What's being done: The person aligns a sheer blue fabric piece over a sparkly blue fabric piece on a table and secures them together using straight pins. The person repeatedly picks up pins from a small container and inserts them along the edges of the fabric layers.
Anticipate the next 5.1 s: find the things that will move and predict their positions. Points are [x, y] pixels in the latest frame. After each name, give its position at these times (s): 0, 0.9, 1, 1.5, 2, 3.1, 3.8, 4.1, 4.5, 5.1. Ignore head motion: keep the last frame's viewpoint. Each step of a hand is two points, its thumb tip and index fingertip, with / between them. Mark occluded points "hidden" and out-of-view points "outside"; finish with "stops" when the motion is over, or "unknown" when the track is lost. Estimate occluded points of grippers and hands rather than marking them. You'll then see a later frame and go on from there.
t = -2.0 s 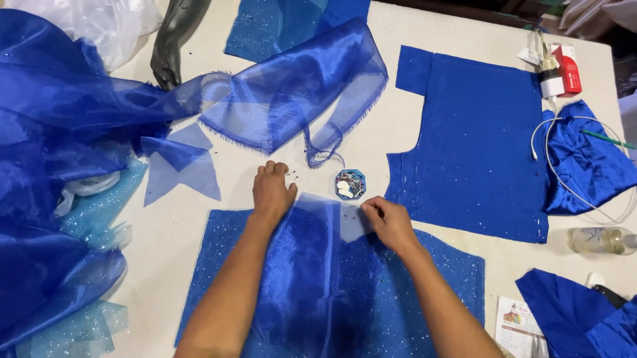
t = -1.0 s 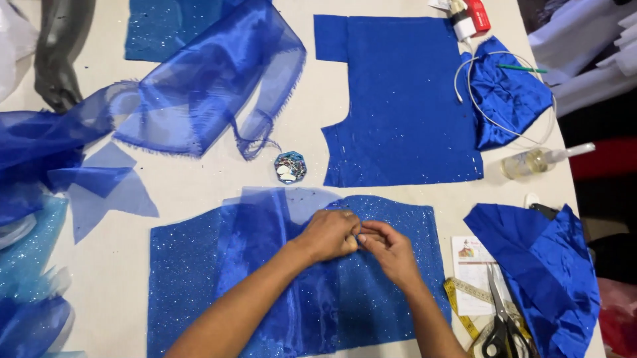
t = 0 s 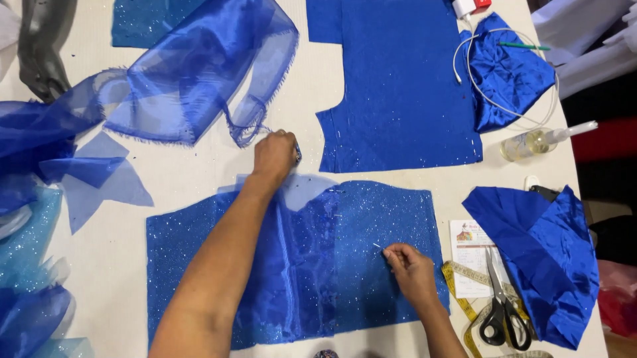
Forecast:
straight pin: [377, 247] [355, 275] [347, 274] [335, 268] [335, 267] stops
left hand: [287, 150]/[290, 147] [331, 314]/[327, 279] [331, 316]/[327, 279] stops
right hand: [385, 254]/[385, 253] [367, 279]/[363, 277] [355, 276]/[352, 275] [344, 269]/[339, 268] [343, 268]/[338, 267] [341, 267]/[338, 268] stops

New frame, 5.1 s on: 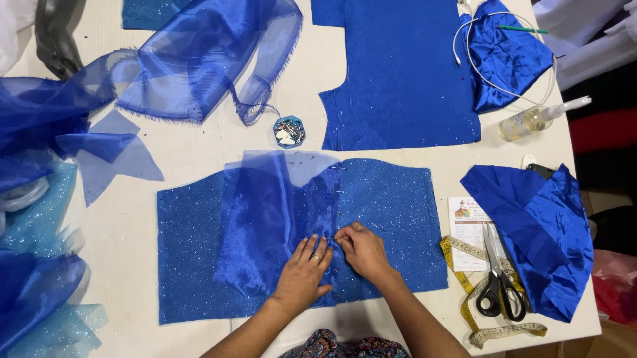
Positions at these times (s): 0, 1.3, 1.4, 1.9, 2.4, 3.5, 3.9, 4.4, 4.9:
straight pin: [333, 239] [378, 228] [378, 231] [342, 257] [339, 253] [336, 257] [340, 209] [299, 140] hidden
left hand: [333, 289]/[332, 248] [327, 326]/[331, 290] [328, 331]/[331, 295] [340, 305]/[331, 267] [341, 301]/[331, 260] [340, 299]/[331, 260] [339, 299]/[331, 260] [338, 298]/[332, 260] [296, 184]/[293, 159]
right hand: [341, 239]/[337, 240] [382, 235]/[385, 238] [382, 235]/[384, 239] [349, 257]/[347, 259] [345, 256]/[344, 256] [342, 261]/[338, 260] [346, 211]/[343, 210] [301, 137]/[306, 136] [309, 178]/[311, 176]

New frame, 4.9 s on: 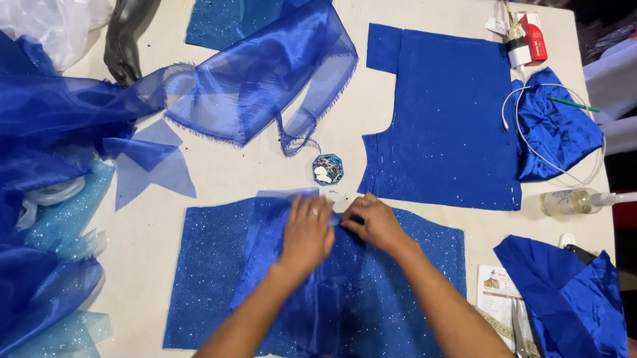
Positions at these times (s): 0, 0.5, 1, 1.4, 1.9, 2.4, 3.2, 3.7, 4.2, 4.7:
straight pin: hidden hidden hidden [337, 190] [337, 192] [343, 188] [374, 189] outside outside [359, 349]
left hand: [330, 229]/[331, 203] [320, 203]/[323, 192] [328, 194]/[327, 192] [328, 204]/[323, 199] [329, 206]/[323, 199] [327, 192]/[324, 192] [336, 169]/[332, 164] outside outside [353, 351]/[349, 352]
right hand: [343, 224]/[345, 221] [343, 201]/[344, 195] [336, 203]/[346, 197] [342, 191]/[345, 187] [341, 195]/[341, 192] [348, 193]/[346, 184] [375, 187]/[377, 183] outside outside [362, 353]/[360, 351]

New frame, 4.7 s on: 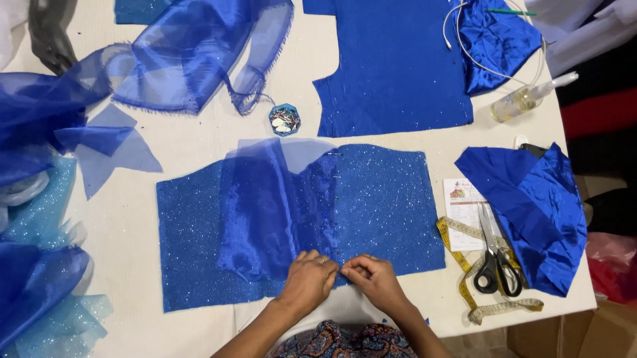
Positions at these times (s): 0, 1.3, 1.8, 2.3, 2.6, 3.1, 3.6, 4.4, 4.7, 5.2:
straight pin: [340, 270] [334, 237] stops
left hand: [336, 273]/[333, 275] [343, 279]/[330, 241] stops
right hand: [344, 272]/[342, 271] [342, 239]/[338, 240] [340, 238]/[338, 240] stops

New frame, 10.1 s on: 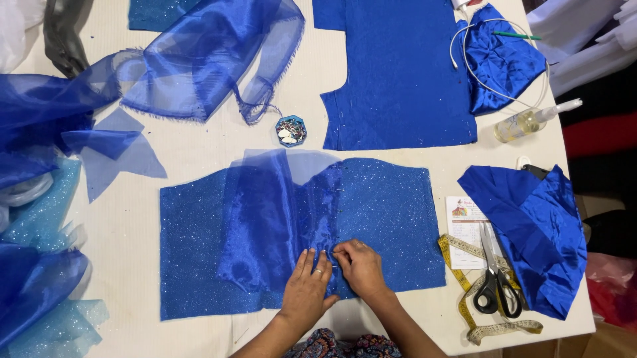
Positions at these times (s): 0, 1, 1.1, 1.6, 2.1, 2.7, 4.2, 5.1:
left hand: [341, 298]/[330, 259] [342, 299]/[336, 261] [342, 299]/[337, 259] [341, 298]/[337, 260] [342, 297]/[338, 258] [253, 287]/[227, 257] [225, 276]/[214, 262] [233, 257]/[229, 264]
right hand: [335, 253]/[336, 251] [347, 251]/[346, 242] [344, 250]/[340, 238] [326, 222]/[330, 198] [342, 182]/[342, 163] [410, 295]/[412, 276] [428, 275]/[426, 258] [412, 258]/[411, 248]

